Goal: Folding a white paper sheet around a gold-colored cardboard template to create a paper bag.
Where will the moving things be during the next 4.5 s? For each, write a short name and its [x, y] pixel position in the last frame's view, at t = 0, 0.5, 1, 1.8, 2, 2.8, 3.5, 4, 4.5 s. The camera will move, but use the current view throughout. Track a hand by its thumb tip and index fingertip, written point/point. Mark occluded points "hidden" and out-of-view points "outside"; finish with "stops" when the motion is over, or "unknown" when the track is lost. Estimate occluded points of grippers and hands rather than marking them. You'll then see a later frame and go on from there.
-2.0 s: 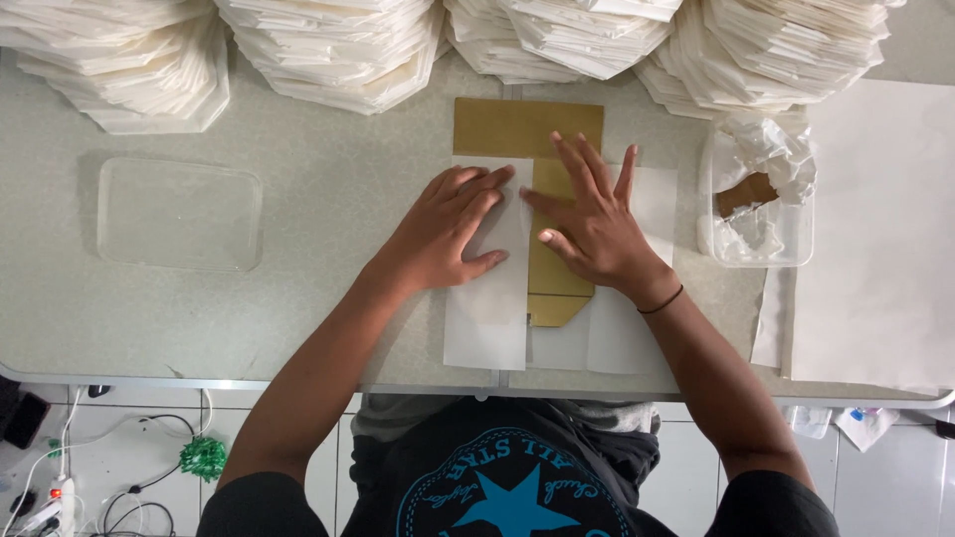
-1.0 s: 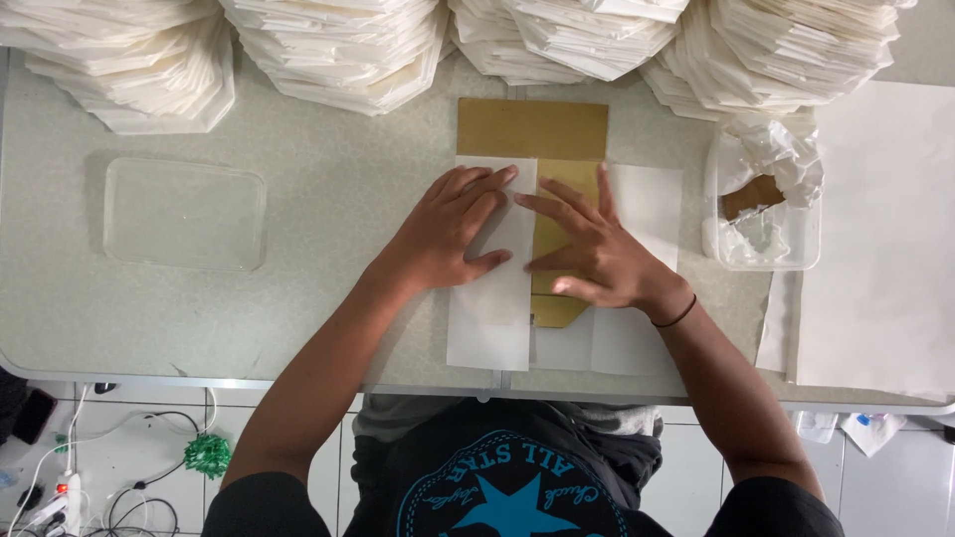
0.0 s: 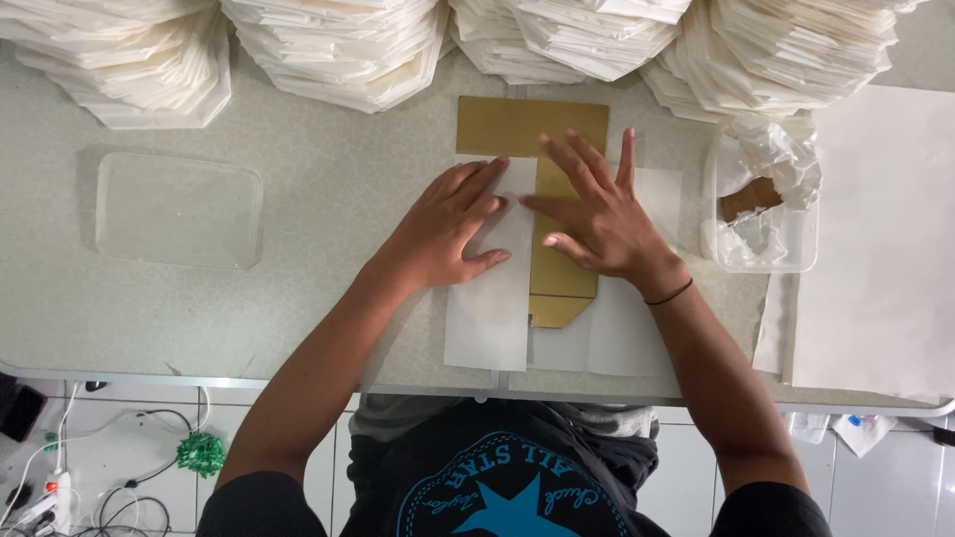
right hand: [537, 245]/[522, 209] [536, 218]/[528, 164] [536, 218]/[530, 161] [539, 222]/[529, 167] [538, 248]/[528, 204] [528, 259]/[526, 209] [532, 283]/[523, 262] [534, 300]/[526, 276] [540, 303]/[530, 287]

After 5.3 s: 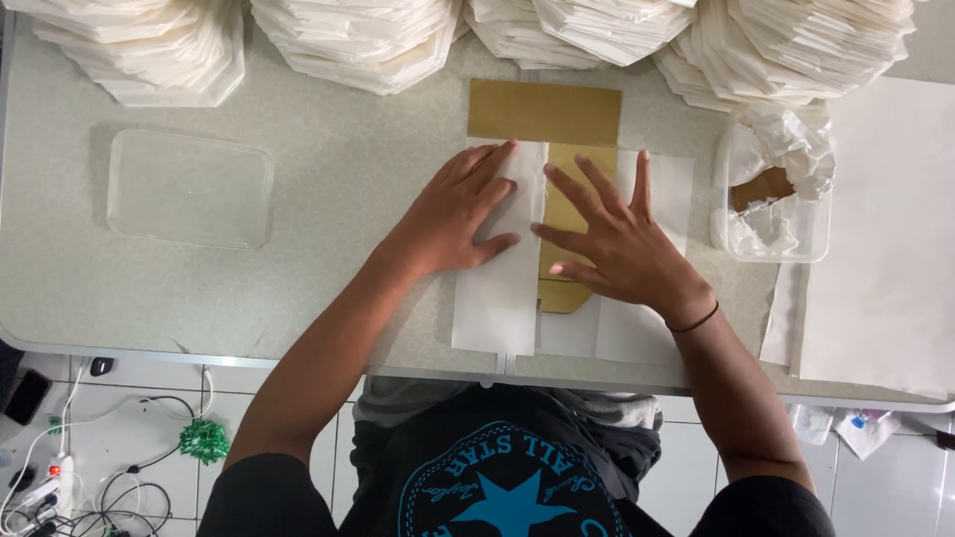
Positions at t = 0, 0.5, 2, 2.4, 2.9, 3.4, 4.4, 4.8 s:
left hand: [514, 240]/[507, 196] [513, 240]/[509, 196] [513, 237]/[506, 195] [513, 237]/[507, 193] [517, 255]/[519, 189] [514, 288]/[519, 187] stops
right hand: [546, 274]/[532, 237] [542, 288]/[534, 255] [718, 232]/[841, 181] [751, 237]/[802, 206] [687, 303]/[620, 258] [554, 287]/[542, 262] [565, 293]/[539, 263] [568, 314]/[535, 297]

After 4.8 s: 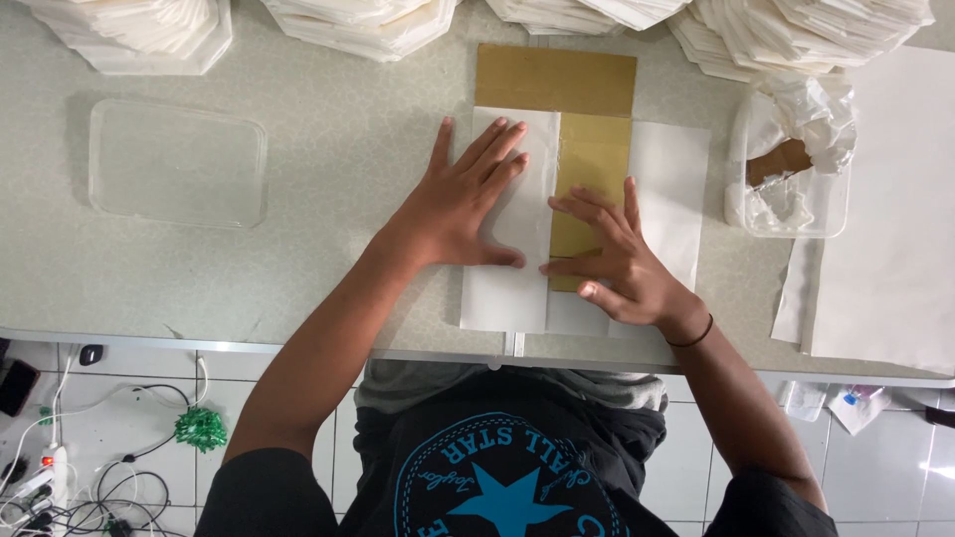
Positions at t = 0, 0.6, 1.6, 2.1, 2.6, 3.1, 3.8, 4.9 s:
left hand: [524, 270]/[525, 163] [524, 271]/[526, 165] [522, 269]/[526, 163] [526, 269]/[528, 162] [527, 268]/[527, 162] [529, 263]/[524, 150] [519, 256]/[515, 145] [521, 258]/[516, 146]
right hand: [577, 296]/[540, 279] [576, 295]/[544, 273] [571, 306]/[544, 275] [574, 305]/[542, 282] [569, 313]/[543, 289] [570, 286]/[546, 254] [558, 289]/[538, 254] [560, 318]/[536, 294]

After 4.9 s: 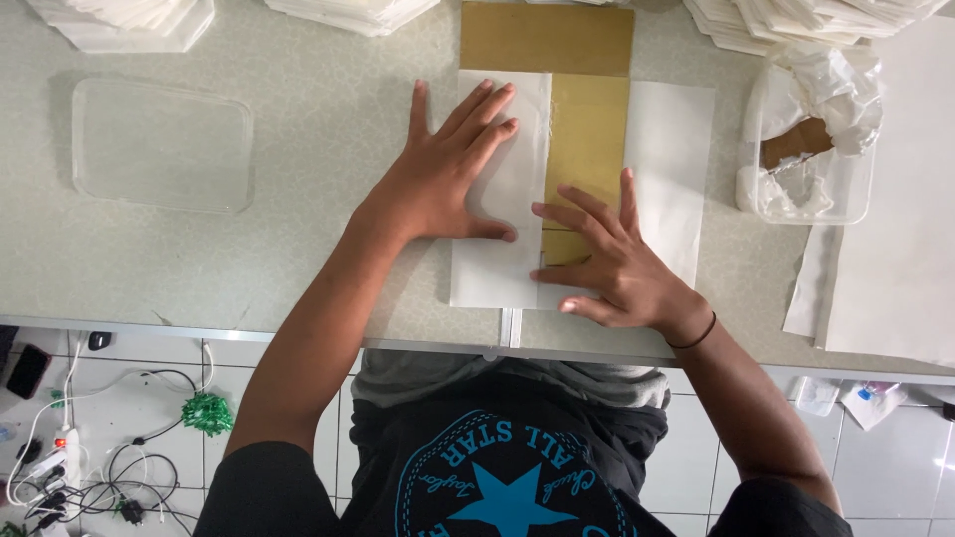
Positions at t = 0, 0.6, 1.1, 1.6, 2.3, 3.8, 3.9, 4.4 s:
white paper sheet: [579, 194] [575, 192] [575, 192] [566, 193] [565, 205] stops
right hand: [555, 307]/[531, 281] [558, 315]/[527, 283] [571, 286]/[551, 243] [519, 322]/[533, 256] [508, 340]/[527, 291] [498, 321]/[529, 253] [498, 336]/[524, 271] [501, 343]/[525, 270]

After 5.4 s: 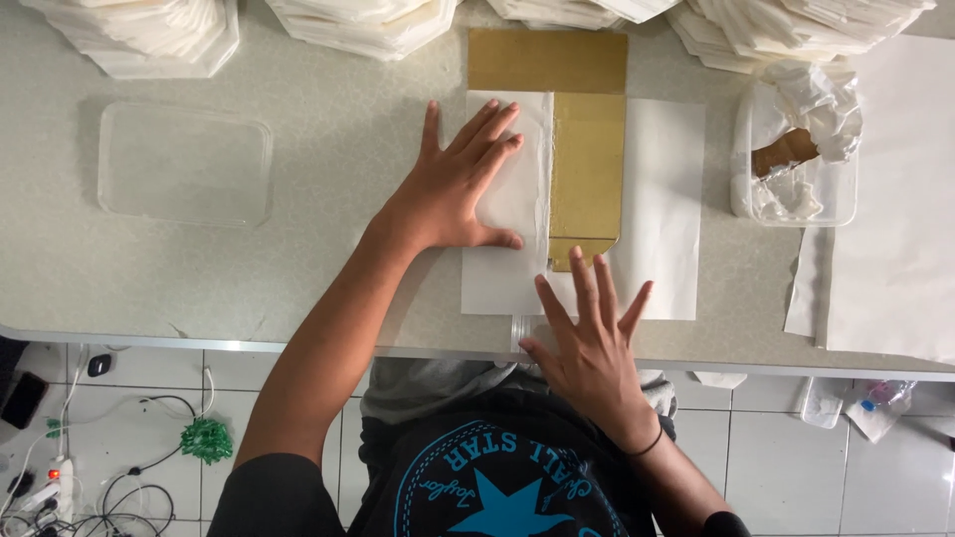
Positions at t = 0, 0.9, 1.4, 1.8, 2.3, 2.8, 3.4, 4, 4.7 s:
left hand: [524, 251]/[516, 139] [526, 251]/[519, 144] [539, 237]/[535, 135] [621, 337]/[649, 290] [612, 228]/[659, 198] [700, 358]/[778, 321] [523, 141]/[525, 123] [521, 179]/[521, 118] [515, 182]/[516, 116]
right hand: [519, 340]/[536, 275] [521, 336]/[540, 294] [563, 296]/[594, 231] [558, 295]/[597, 225] [562, 294]/[597, 226] [560, 288]/[591, 223] [559, 298]/[590, 229] [566, 289]/[578, 203] [563, 129]/[544, 116]

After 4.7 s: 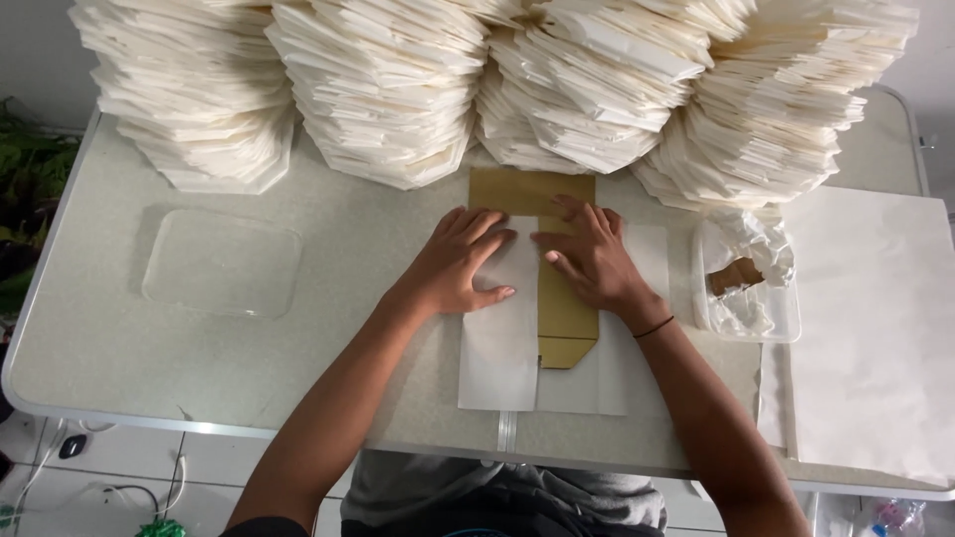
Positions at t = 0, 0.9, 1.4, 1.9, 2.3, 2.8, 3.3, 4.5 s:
left hand: [507, 292]/[509, 238] [509, 292]/[511, 237] [510, 292]/[511, 238] [510, 292]/[511, 237] [510, 321]/[512, 241] [514, 354]/[513, 239] stops
right hand: [547, 253]/[532, 240] [555, 270]/[533, 275] [556, 279]/[532, 272] [556, 290]/[534, 287] [566, 312]/[545, 276] [537, 430]/[528, 381] [524, 421]/[520, 369] [625, 384]/[664, 329]

